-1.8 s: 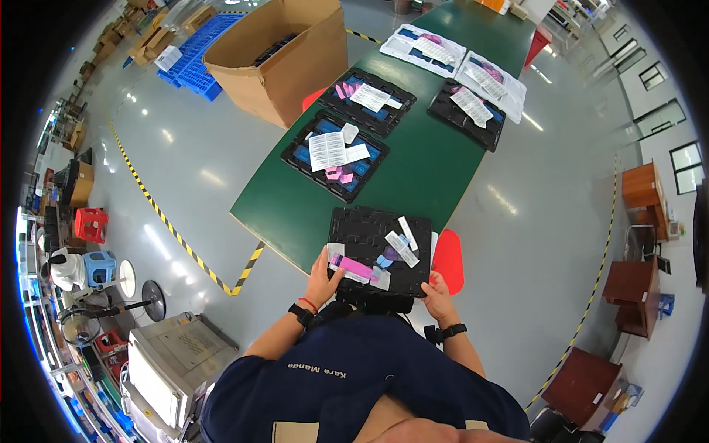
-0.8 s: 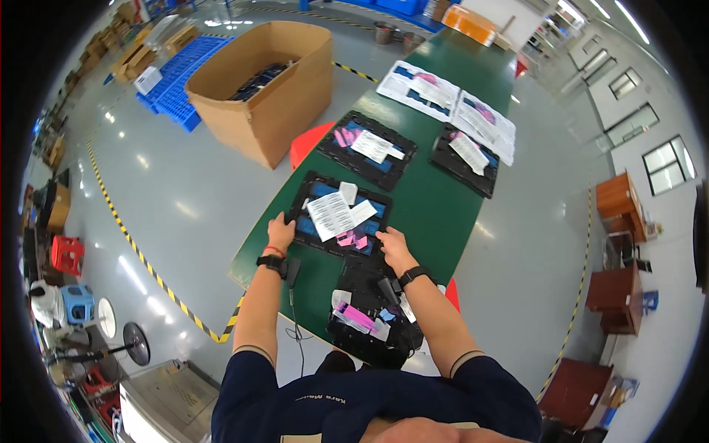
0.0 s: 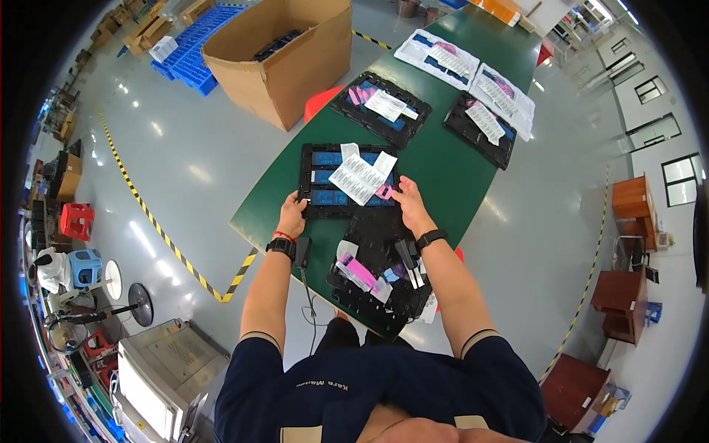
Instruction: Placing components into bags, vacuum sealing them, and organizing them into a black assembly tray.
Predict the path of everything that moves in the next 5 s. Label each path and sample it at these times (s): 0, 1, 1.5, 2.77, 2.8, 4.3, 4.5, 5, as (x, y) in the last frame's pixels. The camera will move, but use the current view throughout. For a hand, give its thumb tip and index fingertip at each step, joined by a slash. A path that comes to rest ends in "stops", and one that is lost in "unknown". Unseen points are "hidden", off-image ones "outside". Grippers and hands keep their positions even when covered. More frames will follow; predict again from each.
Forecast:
black tray of blue components: (349, 181) (348, 188) (371, 260) (428, 233) stops
black tray of blue components: (381, 109) (381, 109) (381, 109) (388, 117) (389, 118) (389, 266) stops
pair of pink strips: (354, 95) (354, 95) (354, 95) (354, 95) (354, 95) (354, 95) (354, 95) (338, 152)
bunch of pink strips: (366, 93) (366, 93) (366, 93) (366, 93) (366, 93) (366, 93) (366, 93) (408, 160)
white barcode label sheet: (385, 105) (385, 105) (385, 105) (385, 105) (385, 105) (385, 105) (385, 105) (439, 153)
narrow white label strip: (409, 113) (409, 113) (409, 113) (409, 113) (409, 113) (423, 259) stops
left hand: (305, 198)/(303, 190) (306, 225)/(300, 212) (354, 309)/(342, 299) (322, 332)/(321, 335) (322, 332)/(321, 334) (351, 266)/(337, 238) (330, 242)/(316, 221) (337, 171)/(338, 152)
right hand: (391, 191)/(402, 176) (409, 201)/(412, 181) (421, 238)/(421, 220) (396, 160)/(400, 149) (398, 163)/(402, 151) (408, 315)/(417, 299) (435, 229)/(449, 212) (403, 175)/(403, 152)

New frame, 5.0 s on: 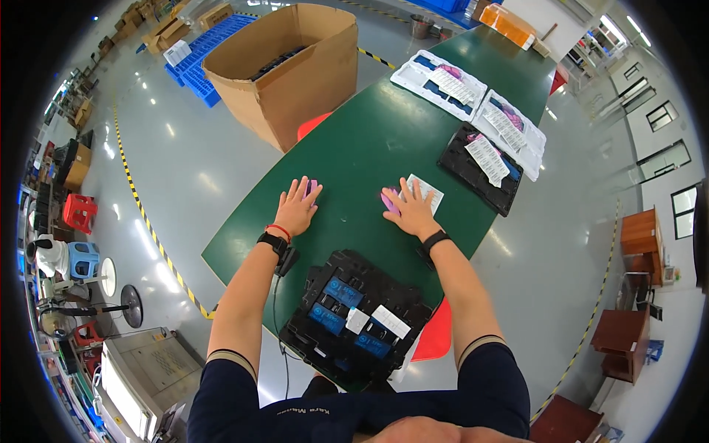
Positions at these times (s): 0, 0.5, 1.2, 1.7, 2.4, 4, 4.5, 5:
black tray of blue components: (354, 323) (354, 323) (354, 323) (354, 323) (353, 322) (280, 427) outside outside
pair of pink strips: (312, 189) (277, 240) (278, 286) (269, 315) (340, 318) (286, 420) outside outside
bunch of pink strips: (390, 202) (427, 261) (421, 259) (429, 277) (354, 319) (282, 424) outside outside
white barcode label sheet: (425, 195) (455, 260) (434, 271) (450, 286) (383, 331) (277, 442) outside outside
blue rectangular component: (343, 292) (343, 292) (343, 292) (343, 292) (343, 292) (255, 425) outside outside
left hand: (313, 209)/(316, 187) (278, 274)/(282, 249) (273, 336)/(275, 298) (257, 333)/(264, 327) (307, 319)/(300, 303) outside/(279, 437) outside outside
right hand: (387, 216)/(389, 189) (428, 304)/(427, 264) (439, 294)/(417, 274) (447, 294)/(435, 288) (402, 353)/(392, 323) (309, 394)/(310, 382) (201, 442)/(203, 439) outside

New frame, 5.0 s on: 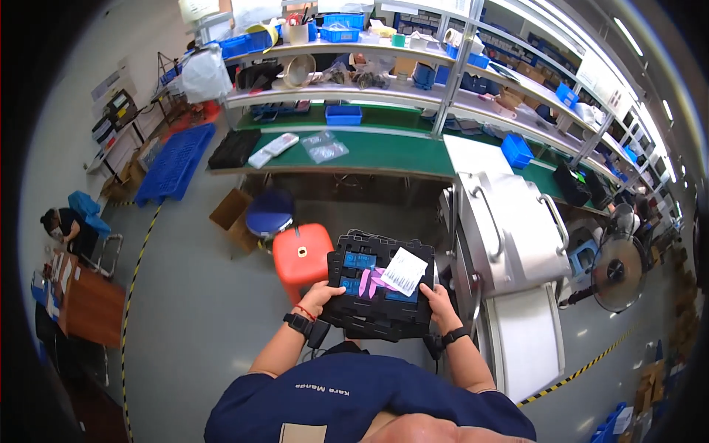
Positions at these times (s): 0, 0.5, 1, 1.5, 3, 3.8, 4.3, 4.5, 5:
black tray of blue components: (379, 286) (377, 197) (370, 173) (365, 165) (371, 153) stops
pair of pink strips: (364, 282) (363, 192) (362, 170) (358, 155) hidden hidden hidden hidden hidden
bunch of pink strips: (377, 280) (373, 189) (371, 168) (367, 155) (370, 144) stops
white barcode label sheet: (404, 271) (395, 182) (385, 159) (380, 149) (384, 141) stops
steel vacuum sealer lid: (512, 227) (512, 227) (512, 227) (512, 227) (550, 317) (552, 304) stops
bunch of sealed bagged blue components: hidden hidden hidden hidden (476, 261) (475, 264) (477, 276) (478, 270) (486, 226)
blue rectangular component: (360, 261) (359, 172) (357, 153) (354, 142) hidden hidden hidden hidden hidden
left hand: (344, 290)/(346, 287) (349, 201)/(348, 201) (346, 178)/(344, 180) (342, 170)/(340, 172) (466, 229)/(467, 217) (478, 236)/(470, 242) (481, 267)/(478, 272) (486, 267)/(481, 273) (487, 226)/(488, 230)
right hand: (420, 286)/(418, 286) (410, 196)/(407, 200) (396, 171)/(399, 175) (390, 164)/(404, 165) (507, 325)/(507, 341) (462, 254)/(461, 260) (474, 280)/(484, 289) (477, 271)/(486, 275) (527, 274)/(523, 272)

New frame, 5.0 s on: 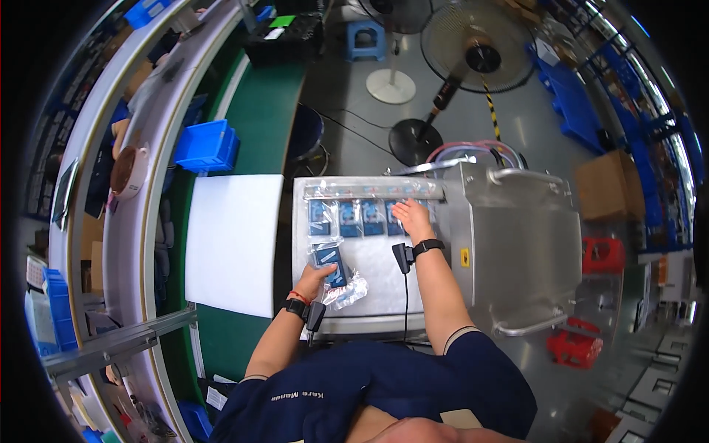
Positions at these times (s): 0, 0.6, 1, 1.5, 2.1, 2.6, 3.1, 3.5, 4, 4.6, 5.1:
bunch of sealed bagged blue components: (333, 269) (323, 250) (363, 250) (360, 257) (342, 326) (300, 411) (234, 386) hidden hidden hidden hidden
bunch of sealed bagged blue components: (360, 217) (360, 217) (382, 212) (374, 213) (347, 321) (285, 420) (224, 390) hidden hidden hidden hidden
left hand: (334, 269)/(334, 259) (327, 249)/(322, 235) (367, 252)/(367, 240) (358, 263)/(366, 249) (334, 307)/(346, 312) (298, 404)/(298, 379) (229, 401)/(223, 380) outside/(269, 441) outside outside/(269, 442) (250, 408)/(237, 414)
right hand: (408, 198)/(401, 201) (413, 196)/(421, 192) (396, 225)/(415, 216) (376, 229)/(379, 223) (365, 318)/(343, 304) (287, 397)/(256, 389) (226, 368)/(231, 366) (172, 349)/(176, 347) (176, 390)/(174, 387) (223, 383)/(211, 373) (235, 382)/(210, 371)

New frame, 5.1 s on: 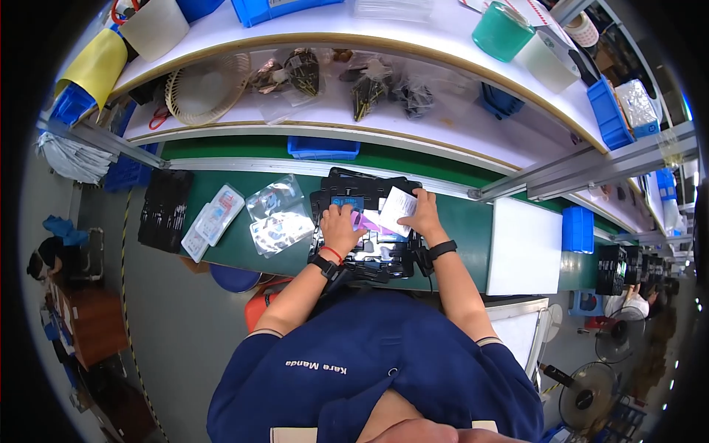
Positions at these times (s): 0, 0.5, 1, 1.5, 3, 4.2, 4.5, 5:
bunch of pink strips: (377, 225) (377, 225) hidden hidden (409, 235) (406, 243) stops
white barcode label sheet: (399, 210) (429, 202) (376, 224) (386, 223) (432, 211) (441, 213) stops
narrow white label strip: hidden (397, 206) (397, 206) (397, 206) (397, 206) (394, 214) (424, 197) (436, 210)
left hand: (362, 232)/(349, 209) (354, 226)/(347, 202) (352, 219)/(353, 208) (356, 213)/(363, 211) (397, 235)/(400, 229) (396, 243)/(397, 234) (397, 248)/(399, 241) (399, 244)/(400, 235)
right hand: (401, 222)/(415, 193) (432, 210)/(441, 190) (382, 224)/(381, 218) (390, 225)/(389, 215) (436, 205)/(433, 200) (403, 219)/(403, 206) (441, 204)/(441, 202) (443, 235)/(445, 227)

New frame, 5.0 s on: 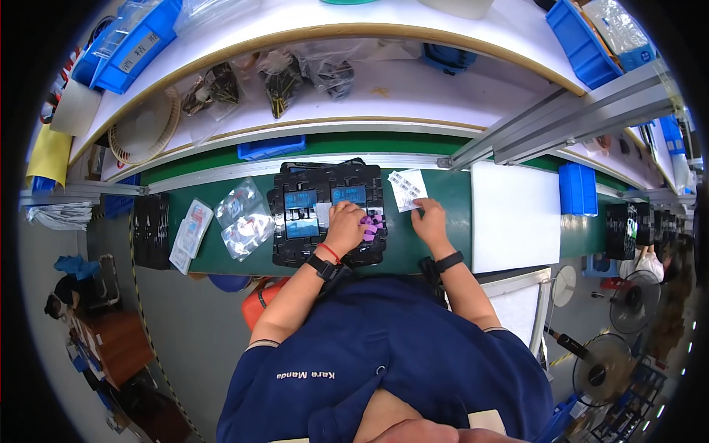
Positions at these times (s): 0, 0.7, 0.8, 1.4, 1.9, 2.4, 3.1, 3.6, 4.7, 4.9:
black tray of blue components: (328, 215) (328, 215) (328, 215) (322, 217) (319, 221) (300, 226) (268, 238) stops
bunch of pink strips: (371, 226) (412, 189) stops
clear antistatic bag: (248, 234) (248, 234) (248, 234) (248, 234) (248, 234) (248, 234) (251, 228) (241, 230) (263, 238) (251, 216)
blue rectangular component: (300, 199) (300, 199) (300, 199) (300, 198) (307, 199) (304, 200) (302, 200) (303, 191) (265, 228) (258, 226)
left hand: (364, 228)/(364, 219) (370, 214)/(363, 193) (347, 219)/(342, 203) (272, 237)/(266, 232) (291, 239)/(284, 230) (285, 236)/(278, 228) (263, 240)/(262, 239) (224, 225)/(227, 227) (261, 216)/(281, 217) (245, 211)/(272, 202)
right hand: (415, 211)/(415, 203) (415, 190)/(416, 183) (414, 189)/(420, 182) (379, 212)/(383, 202) (384, 219)/(397, 213) (375, 214)/(386, 204) (311, 202)/(305, 187) (312, 183)/(310, 169) (276, 209)/(275, 194) (275, 209)/(276, 202)

